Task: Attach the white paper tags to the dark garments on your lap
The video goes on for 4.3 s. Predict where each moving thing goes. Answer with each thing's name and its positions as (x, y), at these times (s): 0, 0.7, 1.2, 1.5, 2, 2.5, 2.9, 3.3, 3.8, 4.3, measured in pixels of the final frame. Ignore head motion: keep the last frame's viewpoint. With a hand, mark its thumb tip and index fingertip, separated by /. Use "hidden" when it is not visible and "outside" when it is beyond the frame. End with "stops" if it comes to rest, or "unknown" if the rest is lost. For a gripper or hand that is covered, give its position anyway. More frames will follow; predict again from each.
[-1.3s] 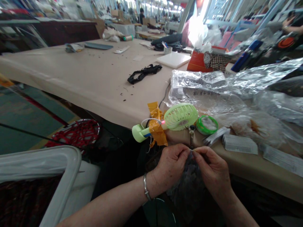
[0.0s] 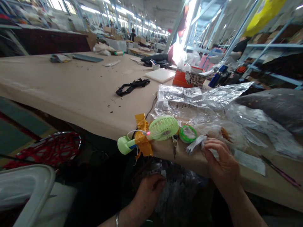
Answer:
dark grey garment: (176, 189) (187, 201) hidden hidden hidden hidden hidden hidden hidden hidden
white paper tags: hidden (194, 156) (197, 157) (198, 159) (198, 182) (194, 196) (198, 196) (196, 199) (190, 198) (188, 200)
left hand: (164, 183)/(167, 187) (186, 188)/(188, 195) (203, 165)/(204, 171) (200, 161)/(202, 166) (206, 173)/(204, 176) (197, 180)/(201, 183) (203, 185)/(206, 187) (206, 190)/(205, 191) (194, 183)/(198, 188) (192, 185)/(195, 189)
right hand: (203, 150)/(202, 145) (200, 165)/(195, 162) (201, 166)/(197, 165) (203, 171)/(198, 167) (205, 199)/(203, 185) (216, 169)/(213, 164) (205, 206)/(199, 207) (200, 211)/(195, 212) (226, 172)/(240, 159) (248, 184)/(245, 179)

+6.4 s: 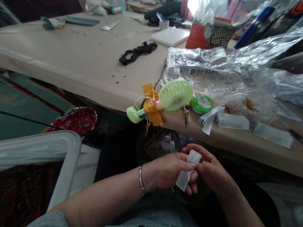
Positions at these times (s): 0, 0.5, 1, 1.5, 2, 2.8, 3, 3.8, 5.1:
dark grey garment: hidden hidden hidden hidden (183, 171) (180, 160) (180, 160) (186, 157) hidden
white paper tags: (188, 171) (190, 174) (187, 169) (185, 167) (183, 145) (185, 134) (185, 133) hidden hidden
left hand: (201, 166)/(201, 173) (205, 173)/(202, 178) (205, 170)/(199, 172) (199, 164)/(198, 168) (189, 151)/(190, 153) (183, 129)/(185, 138) (182, 129)/(184, 138) (178, 139)/(181, 139) (201, 146)/(205, 149)
right hand: (199, 164)/(190, 150) (200, 169)/(190, 159) (196, 164)/(193, 148) (196, 154)/(193, 152) (188, 143)/(189, 146) (187, 131)/(186, 134) (186, 131)/(186, 134) (205, 141)/(204, 136) (223, 136)/(224, 128)

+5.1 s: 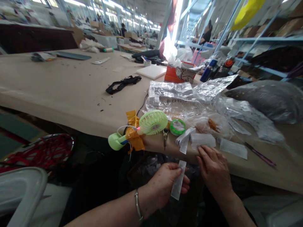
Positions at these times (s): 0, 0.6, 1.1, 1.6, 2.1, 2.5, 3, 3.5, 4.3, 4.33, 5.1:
white paper tags: (178, 180) (180, 182) (176, 184) (175, 184) (173, 184) (172, 184) (173, 191) (171, 196) (166, 190) (166, 190) (165, 160)
left hand: (182, 167)/(186, 171) (187, 171)/(185, 173) (181, 170)/(185, 175) (179, 171)/(182, 176) (181, 171)/(179, 174) (178, 172)/(177, 176) (181, 175)/(184, 184) (182, 185)/(180, 195) (176, 179)/(177, 186) (176, 178)/(177, 186) (163, 162)/(167, 166)
right hand: (199, 155)/(198, 147) (185, 190)/(179, 191) (209, 168)/(216, 154) (228, 166)/(226, 163) (179, 191)/(173, 191) (178, 195)/(173, 196) (184, 184)/(183, 173) (177, 187)/(172, 174) (177, 178)/(175, 169) (177, 176)/(175, 170) (166, 160)/(167, 164)

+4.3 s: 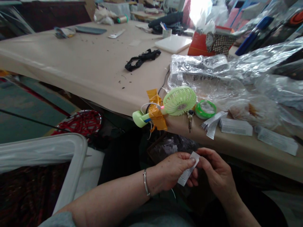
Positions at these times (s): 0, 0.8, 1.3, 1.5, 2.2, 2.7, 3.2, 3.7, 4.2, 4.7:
dark grey garment: hidden (185, 168) (184, 165) (184, 164) (184, 162) (189, 160) (194, 168) hidden hidden hidden
white paper tags: (188, 168) (188, 141) (188, 138) (188, 137) (183, 140) hidden hidden hidden hidden hidden
white paper tags: hidden hidden hidden hidden hidden hidden (212, 130) (201, 158) stops
left hand: (202, 160)/(200, 167) (187, 143)/(191, 147) (186, 135)/(189, 143) (186, 134)/(189, 142) (180, 140)/(183, 145) (175, 150)/(179, 153) (191, 158)/(193, 163) (206, 147)/(209, 151) (205, 150)/(209, 154) (211, 151)/(209, 154)
right hand: (200, 158)/(198, 152) (190, 141)/(190, 146) (191, 137)/(190, 139) (191, 136)/(190, 138) (202, 143)/(200, 140) (216, 119)/(215, 116) (216, 141)/(211, 137) (218, 154)/(221, 141) (230, 148)/(228, 146) (205, 170)/(199, 171)

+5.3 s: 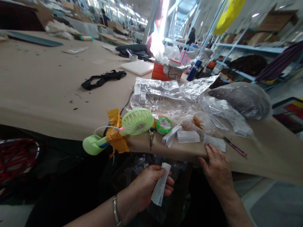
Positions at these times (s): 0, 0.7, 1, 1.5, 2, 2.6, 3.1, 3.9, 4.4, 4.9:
white paper tags: (161, 184) (158, 181) (158, 182) (159, 187) (161, 198) (156, 190) (151, 185) (150, 159) stops
left hand: (166, 168)/(169, 173) (167, 168)/(163, 172) (165, 167)/(163, 172) (167, 172)/(171, 179) (171, 184)/(172, 194) (167, 174)/(167, 185) (160, 171)/(160, 182) (147, 156)/(151, 162) (148, 153)/(151, 160) (147, 156)/(151, 163)
right hand: (199, 157)/(206, 146) (164, 192)/(157, 196) (163, 194)/(158, 196) (172, 180)/(170, 168) (168, 190)/(163, 181) (165, 181)/(162, 168) (160, 169)/(161, 172) (152, 157)/(154, 160) (153, 155)/(153, 157) (154, 159)/(154, 158)

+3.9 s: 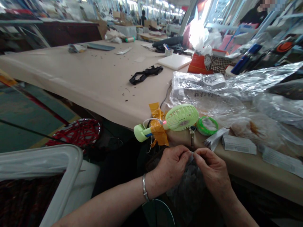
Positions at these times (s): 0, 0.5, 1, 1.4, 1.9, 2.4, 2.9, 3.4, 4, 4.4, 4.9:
white paper tags: hidden hidden hidden (216, 139) (209, 171) (202, 175) (212, 179) (212, 182) (202, 185) (203, 186) (207, 189)
left hand: (189, 153)/(192, 160) (189, 151)/(192, 159) (189, 153)/(191, 161) (186, 163)/(189, 164) (212, 161)/(213, 166) (208, 165)/(209, 167) (220, 172)/(222, 173) (222, 174)/(220, 176) (210, 170)/(210, 176) (214, 175)/(211, 178) (219, 180)/(214, 180)
right hand: (194, 155)/(194, 159) (194, 153)/(193, 156) (196, 158)/(195, 157) (213, 155)/(213, 146) (219, 186)/(211, 185) (228, 161)/(229, 150) (222, 189)/(215, 187) (216, 194)/(209, 192) (256, 171)/(269, 161) (286, 183)/(278, 178) (212, 197)/(205, 194)

